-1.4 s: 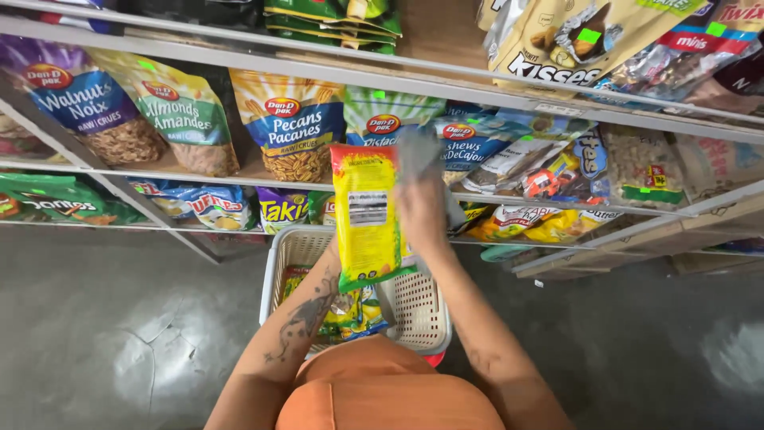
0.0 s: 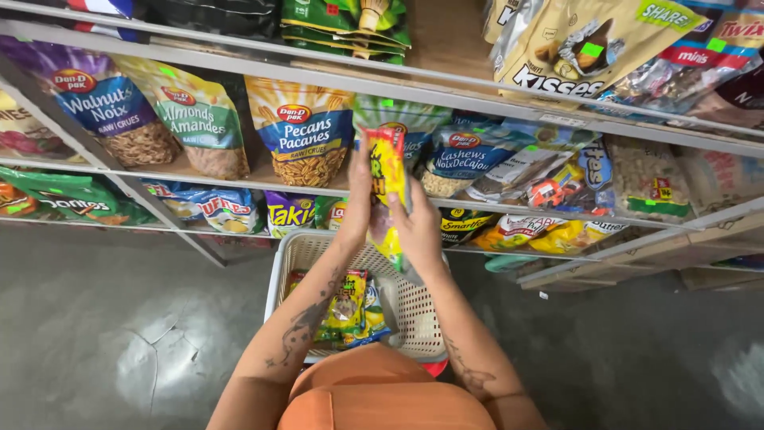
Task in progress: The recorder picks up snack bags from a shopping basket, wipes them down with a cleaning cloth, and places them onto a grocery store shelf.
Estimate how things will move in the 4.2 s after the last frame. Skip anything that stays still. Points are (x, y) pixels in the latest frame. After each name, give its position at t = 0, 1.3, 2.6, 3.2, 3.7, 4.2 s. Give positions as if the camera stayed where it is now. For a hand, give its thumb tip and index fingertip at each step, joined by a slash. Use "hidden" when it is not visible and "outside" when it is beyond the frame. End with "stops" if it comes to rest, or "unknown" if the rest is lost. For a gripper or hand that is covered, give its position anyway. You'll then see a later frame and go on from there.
gray cleaning cloth: (414, 265) (467, 273) (409, 149) (413, 153) (398, 205) (391, 217)
yellow Sour Patch Kids bag: (387, 197) (406, 185) (369, 200) (358, 187) (357, 187) hidden
left hand: (368, 168)/(355, 132) (365, 210)/(395, 208) (315, 189)/(369, 182) (258, 248)/(313, 237) (266, 264)/(316, 254) unknown
right hand: (390, 197)/(399, 176) (448, 205)/(447, 191) (370, 168)/(376, 134) (361, 214)/(381, 176) (396, 204)/(405, 179) (389, 204)/(403, 173)

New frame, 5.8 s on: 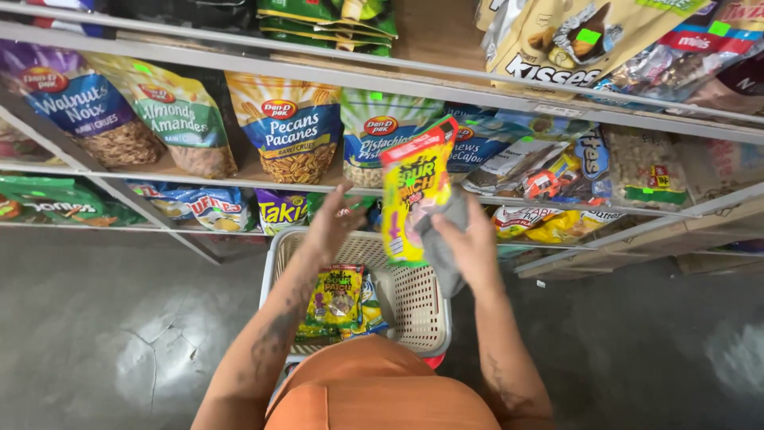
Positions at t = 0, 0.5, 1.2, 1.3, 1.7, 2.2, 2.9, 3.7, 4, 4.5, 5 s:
gray cleaning cloth: (444, 245) (373, 201) (413, 155) (386, 221) (372, 187) (456, 193) (405, 187) (450, 207) outside outside outside
yellow Sour Patch Kids bag: (417, 191) (381, 209) (357, 199) (359, 196) (358, 192) (395, 198) (386, 178) (413, 47) outside outside outside
left hand: (346, 190)/(360, 188) (347, 191)/(378, 178) (332, 179)/(375, 175) (338, 197)/(366, 186) (349, 171)/(377, 153) (363, 207)/(374, 203) (357, 189)/(379, 182) (398, 66)/(390, 46) outside outside outside
right hand: (430, 218)/(438, 194) (350, 234)/(351, 189) (394, 187)/(395, 156) (359, 222)/(357, 190) (358, 195)/(379, 151) (434, 187)/(438, 174) (358, 199)/(363, 163) (455, 134)/(460, 105) outside outside outside

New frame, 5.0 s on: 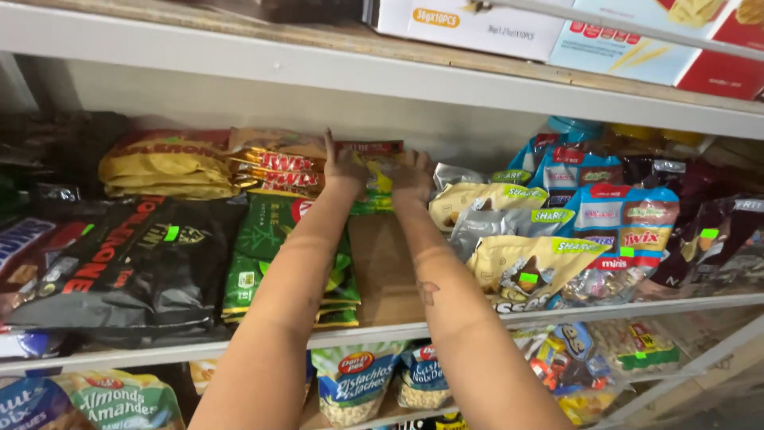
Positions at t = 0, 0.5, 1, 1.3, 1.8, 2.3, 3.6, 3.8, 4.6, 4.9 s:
gray cleaning cloth: (403, 220) (402, 196) outside outside outside outside outside outside outside outside
yellow Sour Patch Kids bag: outside outside outside outside outside outside (331, 403) outside outside outside
left hand: (363, 204)/(360, 178) (392, 271)/(382, 253) outside outside outside outside outside/(294, 421) outside/(309, 396) outside/(296, 401) outside/(312, 416)
right hand: (399, 178)/(403, 166) (396, 242)/(399, 226) outside outside outside outside outside outside outside outside/(316, 404)

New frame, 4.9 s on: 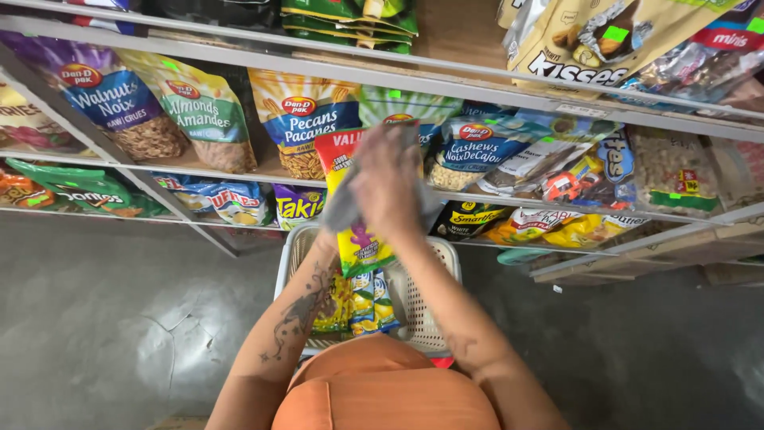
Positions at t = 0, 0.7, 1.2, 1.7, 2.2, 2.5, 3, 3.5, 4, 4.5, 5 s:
gray cleaning cloth: (376, 173) (380, 213) (413, 228) (372, 227) (348, 217) (365, 163) (370, 164) (373, 172) (448, 192) (409, 182) (396, 185)
yellow Sour Patch Kids bag: (362, 201) (362, 177) (365, 190) (347, 214) (367, 181) (354, 190) (353, 186) (366, 188) (399, 201) (409, 192) (397, 176)
left hand: (333, 185)/(359, 159) (325, 173)/(360, 158) (317, 174)/(348, 171) (305, 187)/(353, 171) (316, 211)/(326, 187) (333, 216)/(344, 185) (333, 231)/(349, 185) (358, 191)/(377, 161) (369, 197)/(378, 190) (376, 209)/(381, 194) (356, 179)/(372, 166)
right hand: (351, 184)/(367, 142) (341, 215)/(371, 169) (404, 222)/(406, 199) (363, 252)/(357, 219) (328, 216)/(329, 180) (365, 152)/(382, 113) (373, 165)/(391, 126) (360, 188)/(396, 145) (436, 188)/(430, 184) (360, 201)/(362, 160) (364, 195)/(366, 159)

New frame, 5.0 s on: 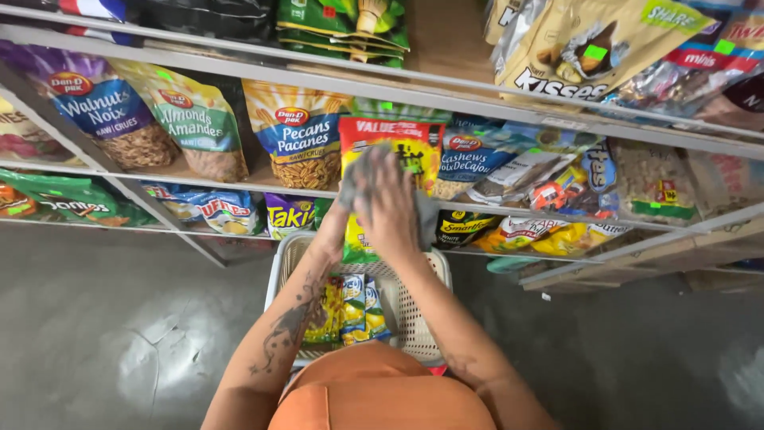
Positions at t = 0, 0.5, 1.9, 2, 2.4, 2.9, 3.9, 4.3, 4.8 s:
gray cleaning cloth: (388, 193) (407, 184) (417, 157) (428, 203) (444, 228) (400, 160) (435, 256) (478, 229) outside
yellow Sour Patch Kids bag: (388, 185) (397, 193) (377, 196) (377, 194) (395, 190) (346, 211) (393, 230) (405, 192) outside
left hand: (348, 189)/(364, 175) (356, 192)/(370, 184) (341, 187)/(370, 186) (331, 184)/(365, 183) (362, 195)/(344, 161) (332, 207)/(360, 198) (362, 229)/(346, 203) (393, 202)/(382, 193) outside
right hand: (356, 204)/(357, 169) (362, 180)/(376, 141) (389, 178)/(395, 156) (422, 186)/(422, 175) (417, 215)/(421, 204) (378, 180)/(392, 149) (418, 256)/(414, 240) (445, 219)/(437, 210) outside

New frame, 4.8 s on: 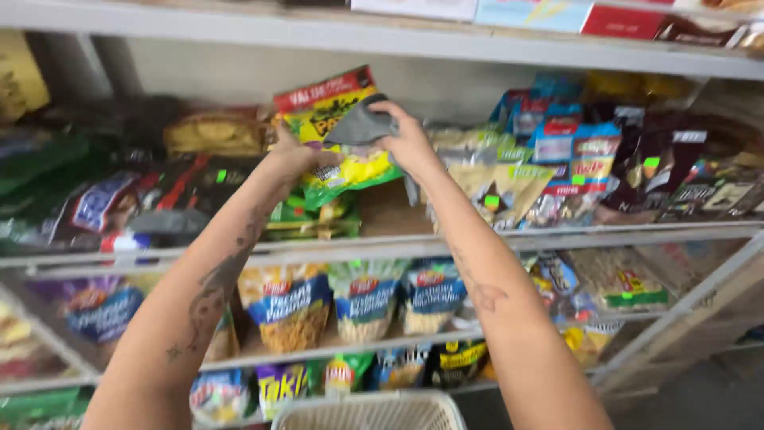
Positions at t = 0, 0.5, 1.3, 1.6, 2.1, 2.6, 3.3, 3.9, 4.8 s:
gray cleaning cloth: (362, 123) hidden hidden hidden (367, 354) outside outside outside (378, 272)
yellow Sour Patch Kids bag: (338, 137) (384, 100) (382, 134) (379, 154) hidden hidden hidden hidden hidden
yellow Sour Patch Kids bag: outside outside outside outside outside outside (281, 398) (275, 364) (313, 300)
left hand: (338, 153)/(295, 118) (374, 99)/(372, 85) (374, 152)/(386, 127) (381, 150)/(385, 116) (340, 352)/(338, 327) outside outside (315, 429)/(334, 423) (328, 327)/(348, 320)
right hand: (378, 144)/(373, 106) (408, 86)/(401, 73) (401, 127)/(407, 120) (394, 122)/(402, 117) (360, 348)/(352, 325) outside outside outside (363, 298)/(374, 271)

